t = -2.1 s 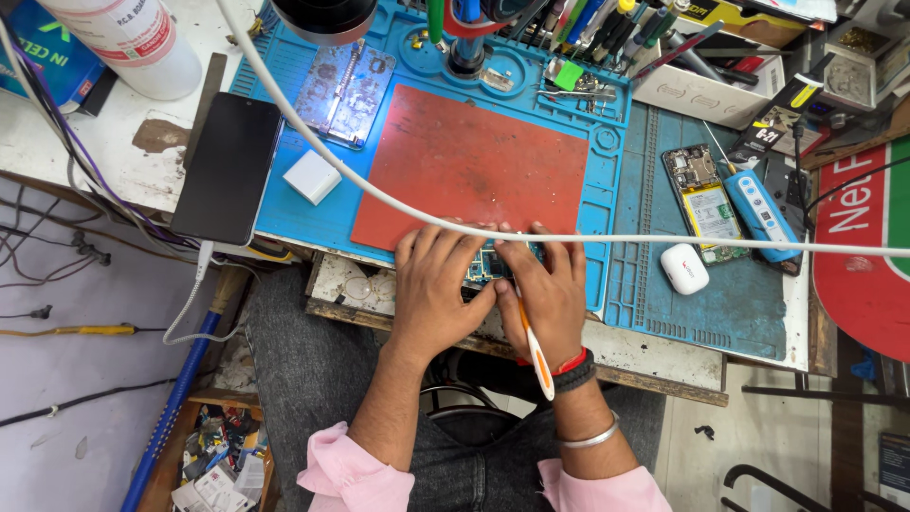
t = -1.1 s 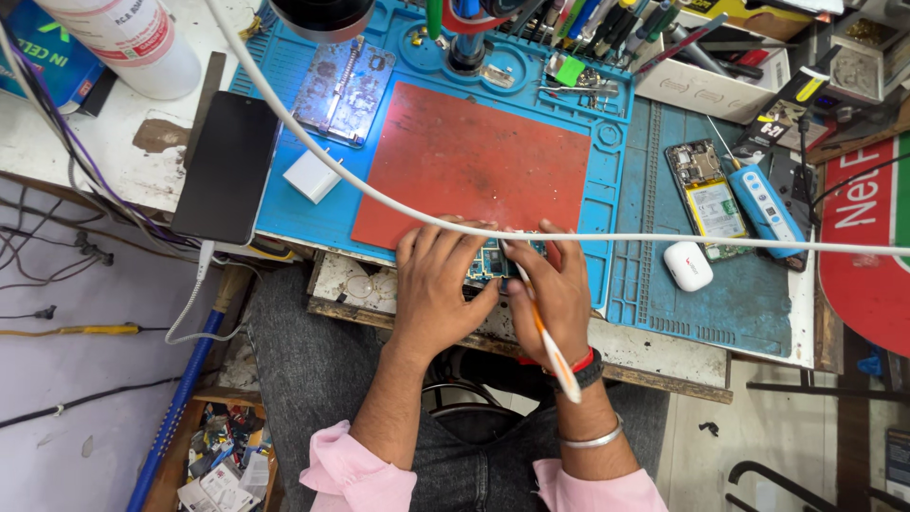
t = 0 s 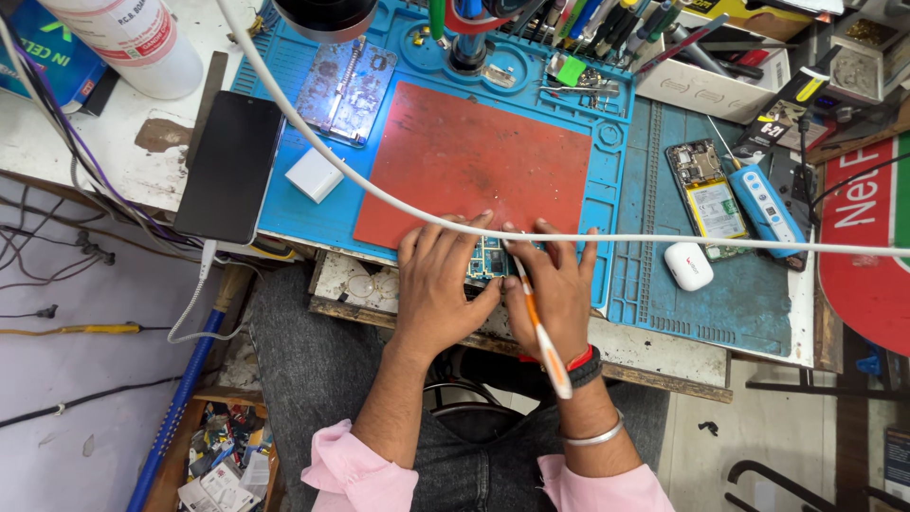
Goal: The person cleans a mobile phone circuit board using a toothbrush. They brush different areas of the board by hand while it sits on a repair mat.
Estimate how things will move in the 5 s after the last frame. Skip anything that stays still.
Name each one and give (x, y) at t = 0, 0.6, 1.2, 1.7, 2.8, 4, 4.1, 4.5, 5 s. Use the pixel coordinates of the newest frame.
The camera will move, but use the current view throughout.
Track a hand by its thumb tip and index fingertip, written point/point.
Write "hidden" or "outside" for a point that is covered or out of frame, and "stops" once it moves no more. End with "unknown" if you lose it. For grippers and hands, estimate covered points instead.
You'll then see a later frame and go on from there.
white and orange toothbrush: (537, 324) (534, 324) (544, 329) (531, 324) (534, 326) (555, 334) (546, 333) stops
right hand: (512, 279)/(513, 247) (511, 280)/(512, 234) (521, 286)/(517, 245) (502, 271)/(496, 237) (518, 281)/(506, 239) (528, 286)/(517, 272) (526, 286)/(511, 261) (521, 281)/(509, 257) (519, 287)/(514, 250)

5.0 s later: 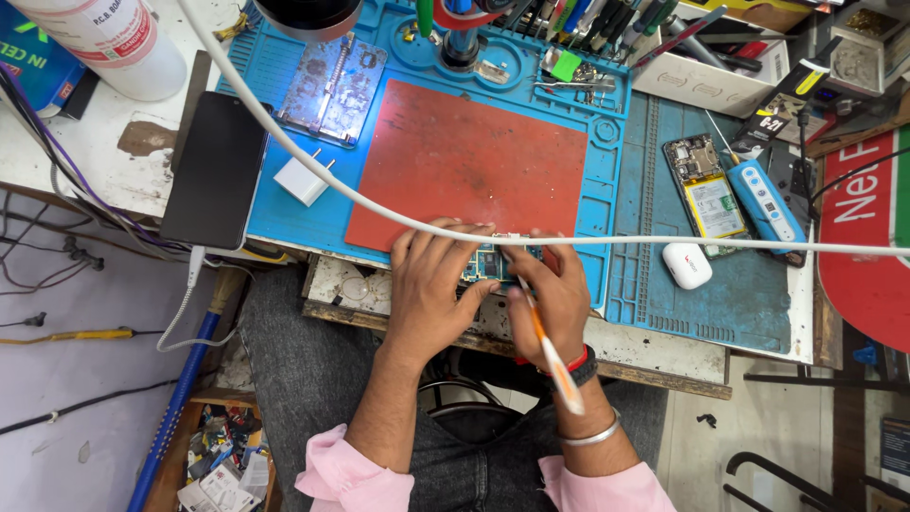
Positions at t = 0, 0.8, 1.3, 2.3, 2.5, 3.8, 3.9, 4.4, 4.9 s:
right hand: (517, 288)/(512, 251) (494, 286)/(551, 239) (516, 277)/(539, 236) (499, 283)/(523, 246) (500, 283)/(525, 247) (499, 289)/(511, 254) (495, 289)/(512, 249) (499, 314)/(514, 251) (500, 289)/(513, 257)

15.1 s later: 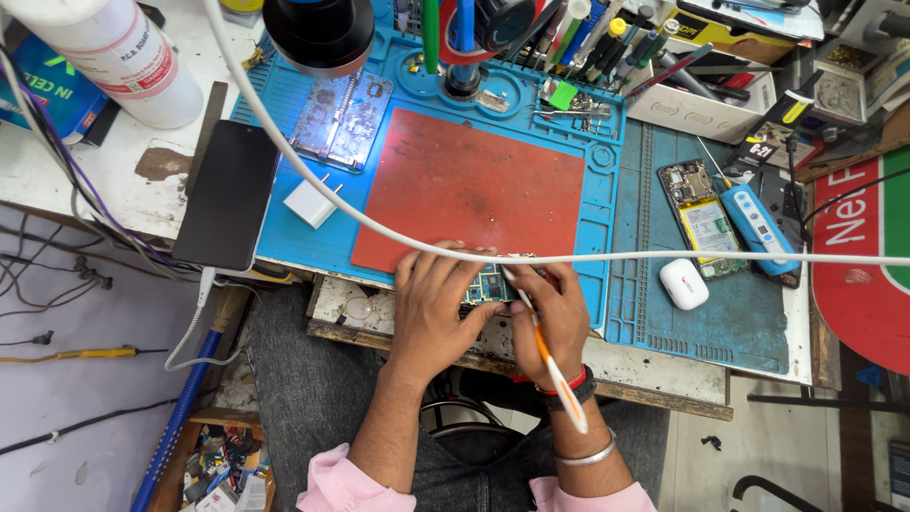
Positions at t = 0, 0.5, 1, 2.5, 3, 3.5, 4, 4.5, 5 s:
right hand: (517, 298)/(515, 275) (517, 302)/(517, 285) (512, 306)/(511, 277) (500, 293)/(511, 255) (509, 293)/(513, 266) (496, 299)/(503, 263) (489, 303)/(498, 264) (484, 303)/(502, 257) (497, 296)/(502, 263)

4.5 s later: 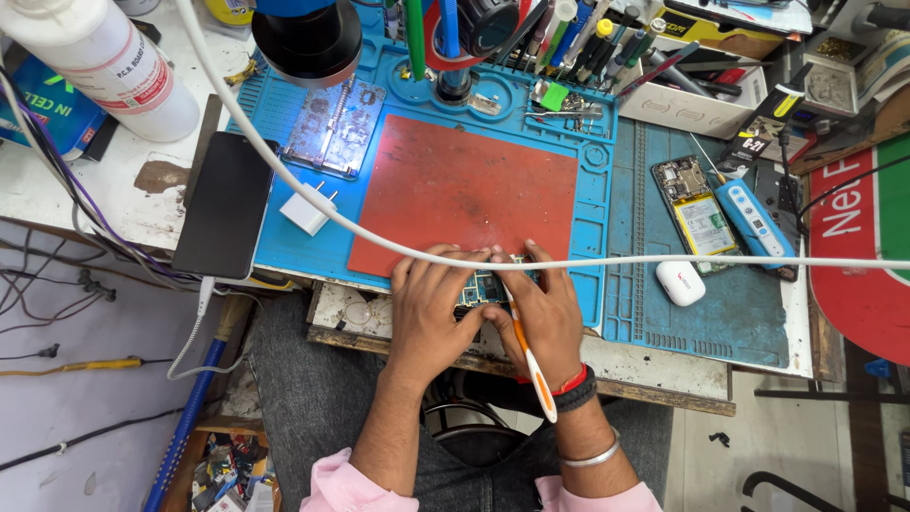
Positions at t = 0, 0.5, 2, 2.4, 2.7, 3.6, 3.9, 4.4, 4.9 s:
white and orange toothbrush: (523, 343) (526, 346) (541, 350) (545, 354) (535, 346) (543, 355) (540, 356) (553, 356) (553, 354)
right hand: (480, 306)/(497, 261) (494, 299)/(497, 266) (513, 302)/(509, 281) (514, 304)/(507, 282) (507, 299)/(501, 272) (518, 313)/(505, 278) (515, 313)/(503, 280) (527, 315)/(514, 284) (523, 317)/(511, 297)

